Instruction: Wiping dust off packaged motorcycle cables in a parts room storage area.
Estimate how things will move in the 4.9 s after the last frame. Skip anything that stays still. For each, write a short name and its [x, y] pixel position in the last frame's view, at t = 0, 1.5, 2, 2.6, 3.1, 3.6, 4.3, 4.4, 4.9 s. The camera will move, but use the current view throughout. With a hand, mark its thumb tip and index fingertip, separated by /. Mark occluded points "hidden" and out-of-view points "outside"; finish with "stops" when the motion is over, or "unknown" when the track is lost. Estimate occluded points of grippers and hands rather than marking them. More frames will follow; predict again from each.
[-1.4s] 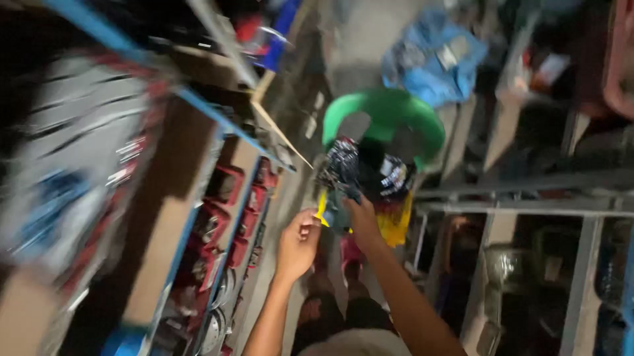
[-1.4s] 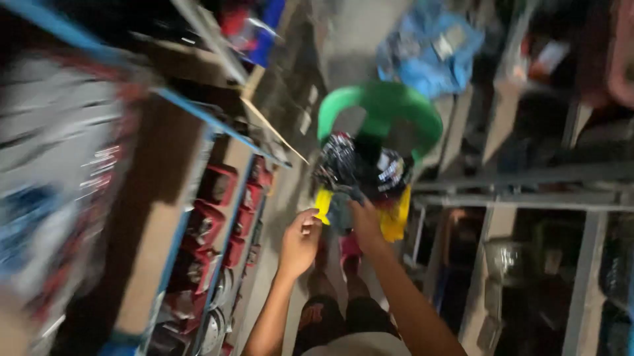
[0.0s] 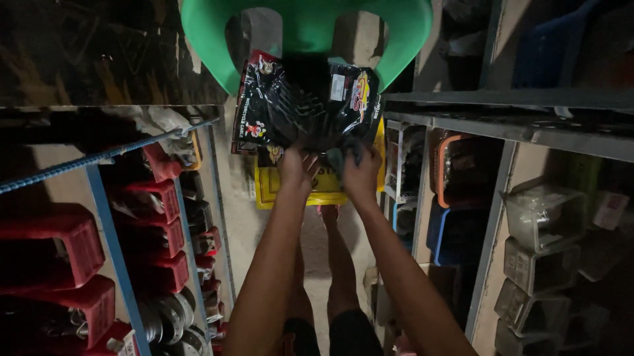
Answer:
black motorcycle cable package with clear back: [281, 107] [252, 156] [236, 297] outside outside outside hidden hidden outside
small blue wiping cloth: [347, 152] [416, 170] outside hidden hidden hidden hidden hidden hidden
left hand: [304, 139]/[301, 146] [284, 227]/[260, 195] outside outside outside outside unknown
right hand: [350, 144]/[355, 138] [419, 224]/[431, 192] outside unknown

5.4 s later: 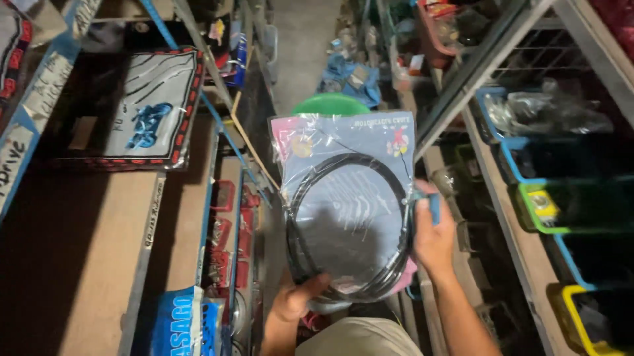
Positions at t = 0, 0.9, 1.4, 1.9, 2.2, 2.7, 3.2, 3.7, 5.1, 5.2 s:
black motorcycle cable package with clear back: [346, 211] [313, 184] [334, 196] [316, 239] [316, 251] [355, 189] [332, 162] [291, 192] [351, 154] [354, 145]
small blue wiping cloth: [428, 207] [361, 206] [354, 207] [313, 228] [317, 200] [348, 133] [338, 158] [310, 220] [404, 113] [402, 106]
left hand: [322, 281]/[325, 250] [323, 254]/[335, 237] [349, 281]/[352, 271] [329, 324]/[326, 303] [330, 329]/[333, 303] [358, 252]/[361, 232] [355, 231]/[353, 215] [291, 253]/[301, 245] [316, 208]/[320, 184] [317, 200]/[320, 178]
right hand: [421, 203]/[415, 187] [362, 274]/[345, 236] [354, 262]/[336, 224] [314, 261]/[296, 217] [317, 219]/[305, 196] [348, 149]/[337, 128] [369, 193]/[333, 176] [318, 275]/[304, 237] [397, 114]/[387, 111] [396, 108]/[389, 107]

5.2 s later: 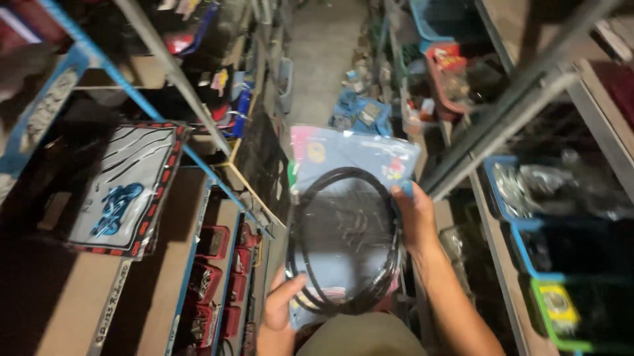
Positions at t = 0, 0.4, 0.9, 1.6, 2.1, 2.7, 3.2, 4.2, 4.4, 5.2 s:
black motorcycle cable package with clear back: [347, 225] [331, 209] [335, 248] [282, 302] [288, 294] [291, 256] [307, 186] [289, 258] [295, 273] [323, 286]
small blue wiping cloth: [404, 188] [387, 210] [414, 233] [301, 300] [284, 304] [302, 228] [313, 184] hidden hidden [303, 280]
left hand: [299, 283]/[307, 255] [320, 276]/[321, 262] [311, 321]/[315, 303] outside/[268, 339] outside/[277, 343] [273, 322]/[280, 291] [315, 250]/[309, 225] [279, 296]/[274, 268] [287, 322]/[282, 308] [308, 336]/[314, 313]
right hand: [396, 192]/[391, 185] [388, 193]/[379, 188] [414, 238]/[433, 216] [297, 327]/[297, 290] [279, 336]/[276, 301] [298, 259]/[294, 221] [317, 203]/[306, 181] [310, 208]/[319, 217] [263, 291]/[259, 284] [313, 286]/[296, 270]

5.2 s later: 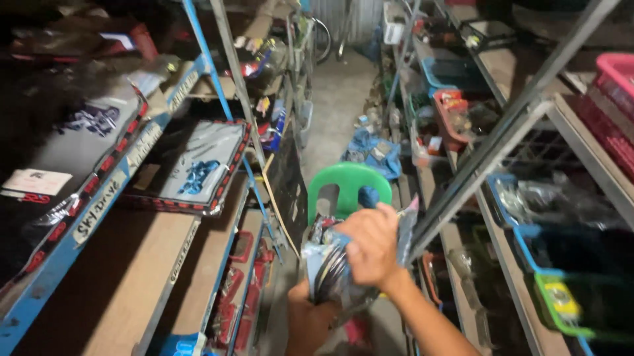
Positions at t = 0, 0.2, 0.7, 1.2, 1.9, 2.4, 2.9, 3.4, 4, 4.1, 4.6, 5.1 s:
black motorcycle cable package with clear back: [347, 265] [345, 248] [347, 235] [343, 229] [338, 244] [366, 245] [383, 219] [373, 240] [307, 274] [308, 279] [282, 281] [276, 285]
small blue wiping cloth: [342, 237] [370, 198] [361, 183] [331, 195] [326, 233] [413, 231] [421, 200] [389, 199] [321, 234] [322, 255] [268, 231] [288, 253]
left hand: [333, 307]/[338, 289] [333, 282]/[331, 264] [336, 264]/[332, 256] [330, 252]/[333, 240] [330, 264]/[327, 263] [342, 267]/[325, 239] [361, 253]/[360, 247] [373, 264]/[371, 272] [293, 310]/[290, 317] [289, 316]/[292, 318] [280, 306]/[278, 301] [287, 317]/[276, 309]
right hand: [350, 241]/[336, 230] [375, 196]/[368, 198] [363, 181]/[358, 184] [335, 197]/[328, 190] [330, 231]/[325, 213] [436, 203]/[416, 224] [440, 174]/[428, 163] [382, 235]/[369, 227] [321, 249]/[318, 230] [328, 249]/[320, 238] [250, 296]/[242, 282] [276, 229]/[284, 237]

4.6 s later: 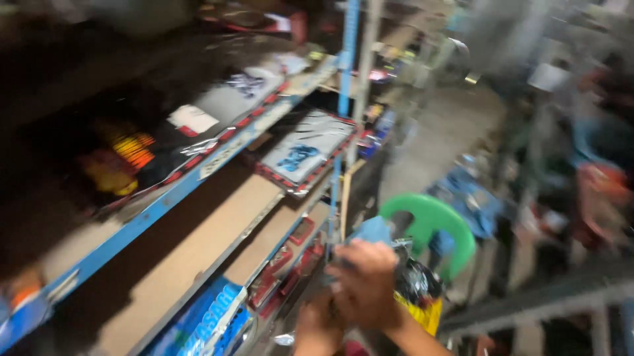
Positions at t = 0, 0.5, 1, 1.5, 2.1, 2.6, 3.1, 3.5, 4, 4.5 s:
black motorcycle cable package with clear back: [355, 282] [352, 284] outside outside outside outside outside outside outside outside
small blue wiping cloth: [369, 233] [375, 260] outside outside outside outside outside outside outside [294, 310]
left hand: [346, 304]/[345, 298] [354, 318]/[345, 306] outside outside outside outside outside outside outside outside
right hand: [334, 286]/[331, 270] [372, 232]/[374, 243] outside outside outside outside outside outside outside [305, 320]/[287, 289]

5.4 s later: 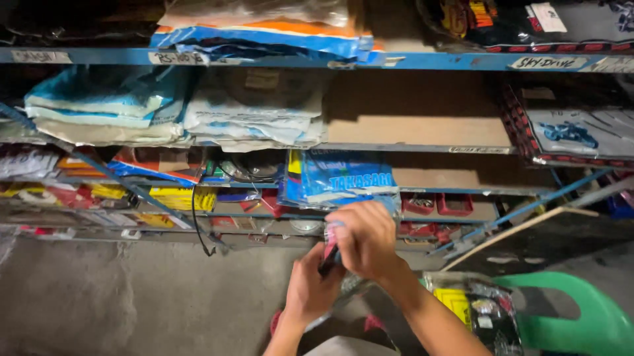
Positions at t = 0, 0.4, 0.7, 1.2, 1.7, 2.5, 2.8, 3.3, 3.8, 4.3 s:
black motorcycle cable package with clear back: [345, 267] [324, 241] [344, 267] [404, 260] [418, 230] [350, 244] [345, 252] [367, 270] [402, 266] [358, 259]
small blue wiping cloth: [335, 226] [358, 200] [327, 216] [412, 214] [480, 213] [369, 197] [340, 213] [402, 215] [460, 217] [373, 231]
left hand: [339, 268]/[337, 260] [311, 254]/[316, 239] [335, 261]/[337, 255] [400, 265]/[399, 256] [348, 265]/[306, 261] [324, 257]/[313, 274] [317, 270]/[299, 286] [347, 290]/[329, 308] [372, 296]/[360, 309] [339, 285]/[321, 300]
right hand: [336, 228]/[331, 221] [371, 198]/[368, 187] [334, 217]/[335, 211] [416, 217]/[414, 224] [532, 179]/[492, 188] [380, 195]/[375, 191] [339, 216]/[341, 215] [402, 226]/[397, 232] [474, 212]/[468, 226] [378, 232]/[375, 231]

